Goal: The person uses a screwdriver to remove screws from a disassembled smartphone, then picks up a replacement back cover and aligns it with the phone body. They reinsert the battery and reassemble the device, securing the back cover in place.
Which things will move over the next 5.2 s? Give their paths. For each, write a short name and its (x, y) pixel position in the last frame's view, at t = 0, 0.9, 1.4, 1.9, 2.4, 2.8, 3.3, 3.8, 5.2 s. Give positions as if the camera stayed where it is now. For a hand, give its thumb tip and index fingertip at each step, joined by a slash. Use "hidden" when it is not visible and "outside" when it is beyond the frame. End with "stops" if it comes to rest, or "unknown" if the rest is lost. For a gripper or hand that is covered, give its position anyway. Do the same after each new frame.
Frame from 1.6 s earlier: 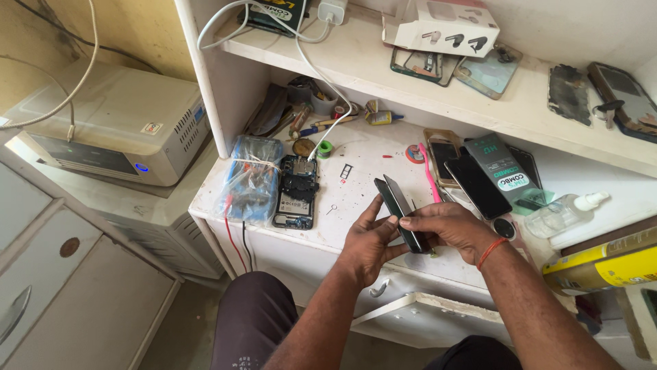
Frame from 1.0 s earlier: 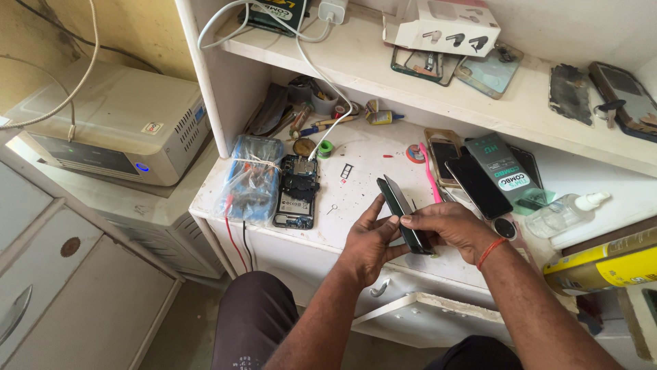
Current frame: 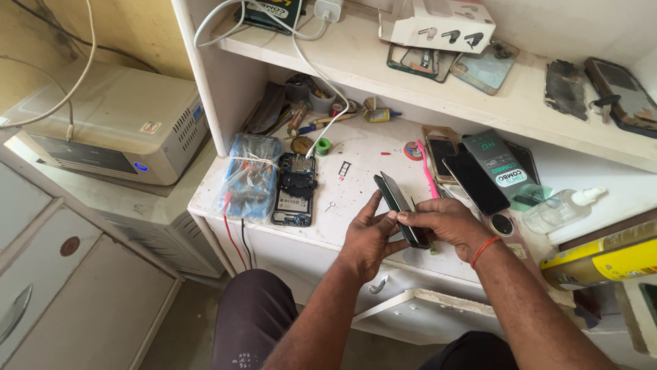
black smartphone with exposed battery and orange flex cables: (400, 211) (398, 211) (398, 212) (391, 212) (390, 213) (392, 215) (397, 212) (376, 218) (379, 210)
left hand: (394, 215)/(380, 193) (389, 218)/(375, 195) (386, 216)/(386, 201) (380, 210)/(378, 201) (374, 210)/(375, 199) (387, 235)/(375, 199) (387, 230)/(387, 203) (352, 195)/(382, 204) (351, 177)/(365, 190)
right hand: (402, 217)/(405, 223) (395, 219)/(399, 222) (389, 217)/(400, 221) (408, 226)/(421, 205) (403, 237)/(403, 227) (404, 238)/(400, 234) (405, 235)/(408, 234) (407, 243)/(424, 222) (427, 203)/(407, 210)

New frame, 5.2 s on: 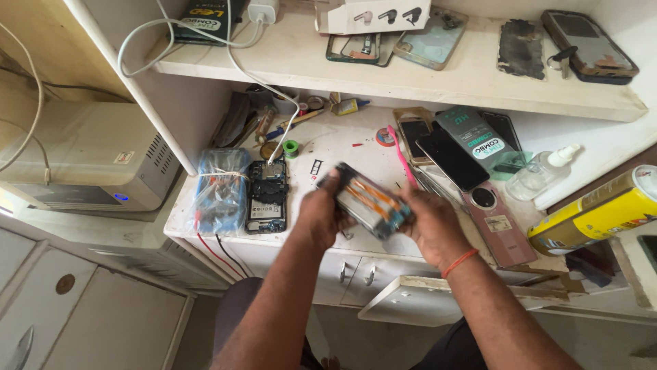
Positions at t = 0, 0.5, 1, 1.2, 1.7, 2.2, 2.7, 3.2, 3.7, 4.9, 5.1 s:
black smartphone with exposed battery and orange flex cables: (364, 201) (319, 190) (349, 208) (359, 217) (366, 217) (369, 218) (363, 217) (363, 217) (360, 214) stops
left hand: (332, 173)/(348, 184) (281, 166)/(303, 168) (328, 190)/(328, 192) (348, 201)/(335, 195) (352, 208)/(333, 199) (353, 208)/(337, 187) (369, 238)/(368, 214) (374, 256)/(375, 235) (375, 249)/(372, 223) (368, 230)/(359, 224) (369, 240)/(359, 229)
right hand: (410, 188)/(392, 197) (386, 209)/(364, 222) (365, 242)/(376, 199) (369, 254)/(382, 211) (373, 257)/(383, 221) (375, 263)/(394, 217) (376, 264)/(395, 226) (375, 267)/(392, 228) (372, 272)/(391, 221) (375, 260)/(394, 230) (376, 260)/(392, 228)

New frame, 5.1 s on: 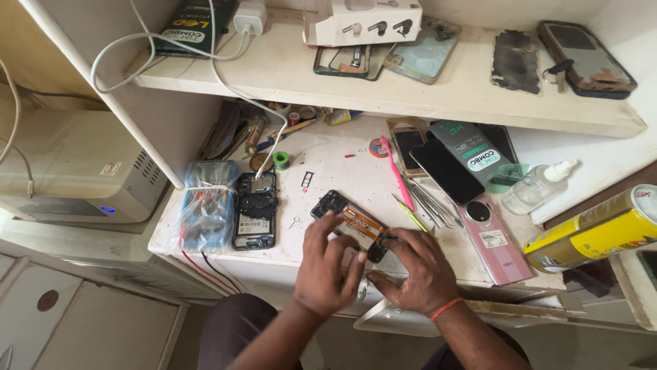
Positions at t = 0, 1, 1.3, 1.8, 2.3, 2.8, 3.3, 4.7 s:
left hand: (362, 255)/(351, 244) (374, 305)/(389, 302) (378, 339)/(357, 300) (369, 304)/(362, 312) (361, 280)/(370, 316) (304, 281)/(353, 276) (365, 264)/(366, 247) (367, 226)/(360, 210)
right hand: (369, 275)/(386, 241) (371, 274)/(388, 241) (371, 273)/(387, 241) (371, 272)/(386, 240) (374, 265)/(387, 232) (393, 332)/(388, 278) (397, 272)/(397, 251) (385, 256)/(386, 238)

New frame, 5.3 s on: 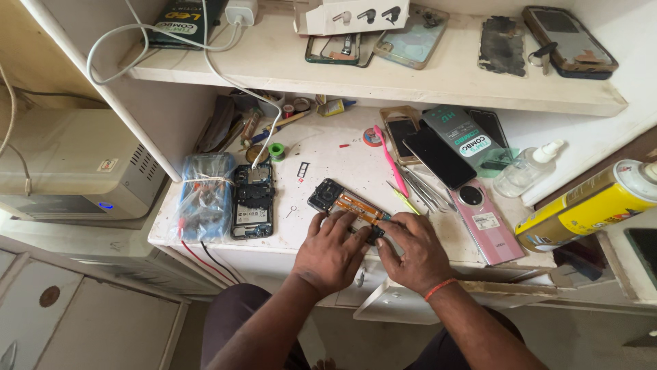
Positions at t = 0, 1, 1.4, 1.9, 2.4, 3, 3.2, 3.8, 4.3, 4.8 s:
right hand: (382, 243)/(382, 224) (394, 237)/(384, 222) (396, 238)/(384, 225) (398, 236)/(384, 227) (393, 230)/(388, 233) (400, 227)/(385, 222) stops

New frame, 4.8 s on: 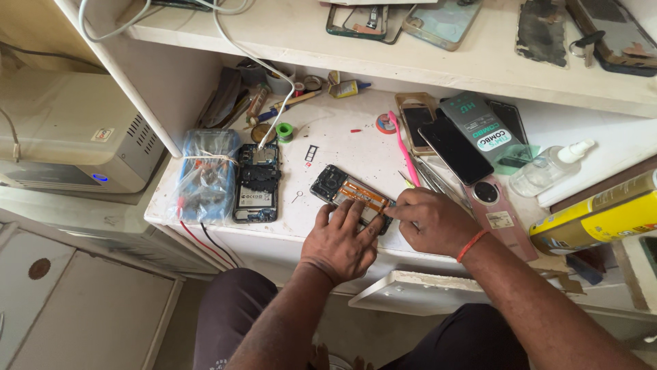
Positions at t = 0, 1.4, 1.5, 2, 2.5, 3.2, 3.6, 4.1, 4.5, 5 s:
left hand: (373, 245)/(380, 215) (372, 244)/(369, 209) (372, 244)/(368, 208) (373, 243)/(370, 207) stops
right hand: (405, 221)/(389, 215) (399, 224)/(387, 217) (398, 224)/(388, 217) (399, 220)/(388, 214) (390, 230)/(391, 227) (400, 218)/(388, 211) (398, 226)/(383, 214) (394, 219)/(387, 217) (389, 214)/(382, 214) (393, 214)/(386, 209)

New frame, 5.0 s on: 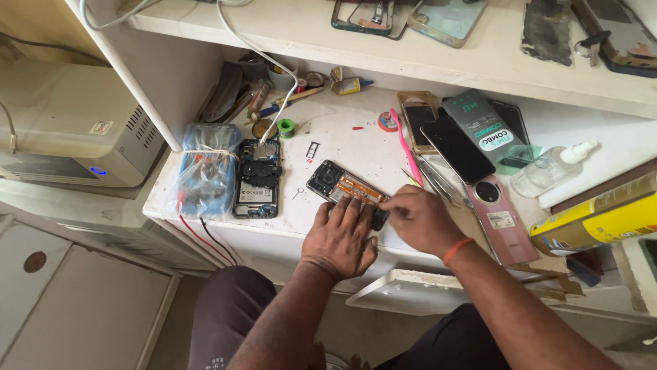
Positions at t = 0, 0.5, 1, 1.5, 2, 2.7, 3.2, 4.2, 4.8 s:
left hand: (372, 242)/(368, 201) (372, 243)/(370, 204) (371, 244)/(367, 206) (375, 238)/(367, 201) (471, 280)/(455, 244) (444, 291)/(444, 279) (329, 184)/(324, 175) (317, 197)/(311, 169) (316, 197)/(311, 169)
right hand: (393, 212)/(386, 207) (390, 222)/(386, 207) (388, 223)/(381, 215) (396, 214)/(391, 203) (437, 190)/(431, 183) (431, 196)/(427, 194) (369, 214)/(392, 184) (361, 228)/(387, 193) (370, 207)/(385, 183)

